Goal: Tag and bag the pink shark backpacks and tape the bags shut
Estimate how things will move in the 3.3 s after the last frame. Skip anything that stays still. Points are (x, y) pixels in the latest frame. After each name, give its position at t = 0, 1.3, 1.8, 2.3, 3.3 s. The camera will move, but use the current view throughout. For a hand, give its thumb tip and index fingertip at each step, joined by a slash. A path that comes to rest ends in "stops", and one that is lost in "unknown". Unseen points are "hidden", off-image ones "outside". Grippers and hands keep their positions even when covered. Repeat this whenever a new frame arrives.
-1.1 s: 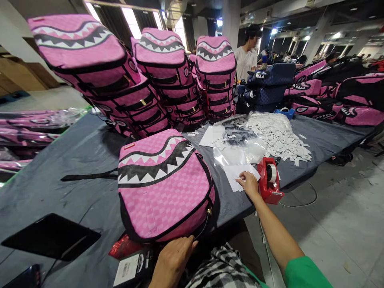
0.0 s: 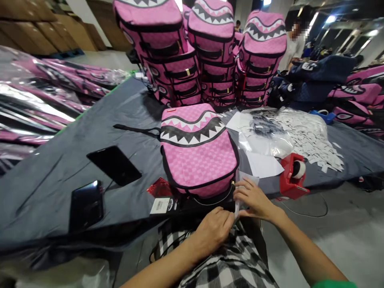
white wrapping paper sheet: (238, 202) (212, 208) (223, 199) (218, 198) (213, 203)
left hand: (231, 221)/(235, 220) (207, 205)/(209, 202) (204, 206)/(215, 210) (203, 208)/(210, 204) (200, 206)/(203, 203)
right hand: (235, 215)/(232, 201) (223, 205)/(214, 200) (234, 179)/(235, 182) (230, 182)/(232, 182) (226, 194)/(225, 193)

